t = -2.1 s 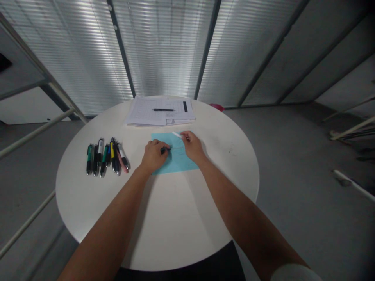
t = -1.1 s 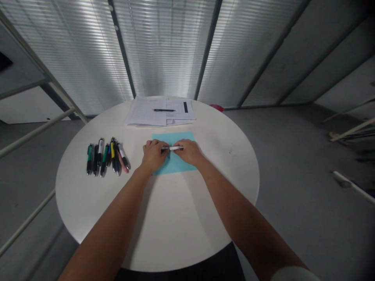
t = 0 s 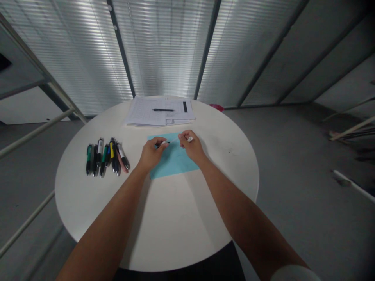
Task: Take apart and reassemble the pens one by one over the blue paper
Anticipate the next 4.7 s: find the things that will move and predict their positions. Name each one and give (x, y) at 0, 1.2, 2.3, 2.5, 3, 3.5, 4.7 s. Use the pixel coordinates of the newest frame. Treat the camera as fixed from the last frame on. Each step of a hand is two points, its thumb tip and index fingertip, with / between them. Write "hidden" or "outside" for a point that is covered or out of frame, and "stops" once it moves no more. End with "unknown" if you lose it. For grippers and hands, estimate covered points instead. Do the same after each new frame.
thin pen ink refill: (168, 143) (177, 137) (174, 141) (174, 142) (174, 144) (176, 140) (182, 136)
left hand: (167, 144)/(166, 141) (169, 146)/(169, 146) stops
right hand: (178, 134)/(181, 137) (185, 129)/(183, 134) (174, 138)/(176, 138) (174, 138)/(178, 136) (173, 141)/(175, 143) (173, 140)/(172, 140) (187, 134)/(181, 131)

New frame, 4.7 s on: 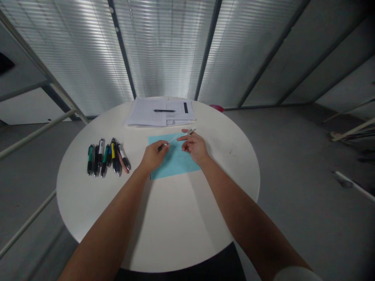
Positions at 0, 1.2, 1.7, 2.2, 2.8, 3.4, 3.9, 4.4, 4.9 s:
white pen: (190, 133) (189, 131) (191, 131) (189, 132) (188, 132) (187, 133) (182, 137) (180, 140) (178, 141)
thin pen ink refill: (183, 137) (176, 140) (176, 140) (176, 141) (175, 142) (174, 142) (172, 144) hidden hidden
right hand: (188, 134)/(182, 131) (188, 127)/(183, 132) (188, 127)/(183, 132) (185, 128)/(181, 133) (184, 129)/(181, 134) (182, 130)/(180, 135) (175, 137)/(180, 134) (175, 142)/(181, 135) (180, 137)/(181, 135)

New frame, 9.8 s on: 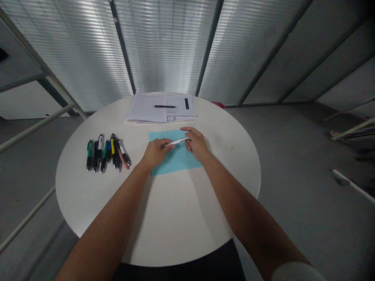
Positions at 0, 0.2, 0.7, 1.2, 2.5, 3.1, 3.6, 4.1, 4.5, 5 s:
right hand: (185, 132)/(181, 130) (186, 130)/(182, 131) (181, 130)/(185, 136) (184, 133)/(183, 133) (180, 131)/(185, 136) (183, 134)/(184, 134) (183, 134)/(180, 132) (184, 135)/(182, 133) (183, 129)/(182, 133) (182, 128)/(187, 137)

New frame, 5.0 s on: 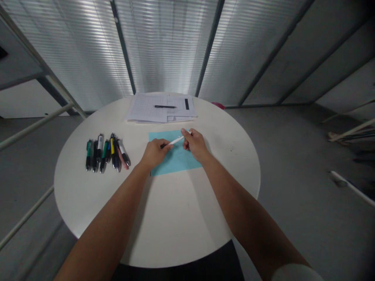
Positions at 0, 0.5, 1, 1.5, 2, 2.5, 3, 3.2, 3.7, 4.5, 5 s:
white pen: (179, 138) (178, 138) (178, 139) (178, 139) (178, 138) (177, 139) (177, 140) (177, 139) (177, 138) (182, 136) (194, 137)
right hand: (182, 129)/(187, 137) (181, 129)/(182, 136) (180, 131)/(182, 135) (180, 133)/(182, 135) (179, 131)/(185, 137) (179, 130)/(185, 138) (179, 130)/(185, 138) (179, 130)/(185, 138) (187, 124)/(184, 133) (198, 121)/(189, 130) (213, 123)/(206, 135)

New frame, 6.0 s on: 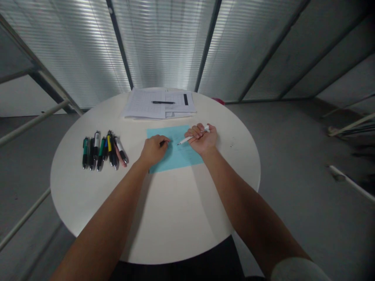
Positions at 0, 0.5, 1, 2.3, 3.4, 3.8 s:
right hand: (208, 121)/(205, 131) (201, 118)/(199, 127) (190, 122)/(190, 127) (190, 131)/(188, 137) (196, 119)/(196, 122) (192, 127)/(190, 117)

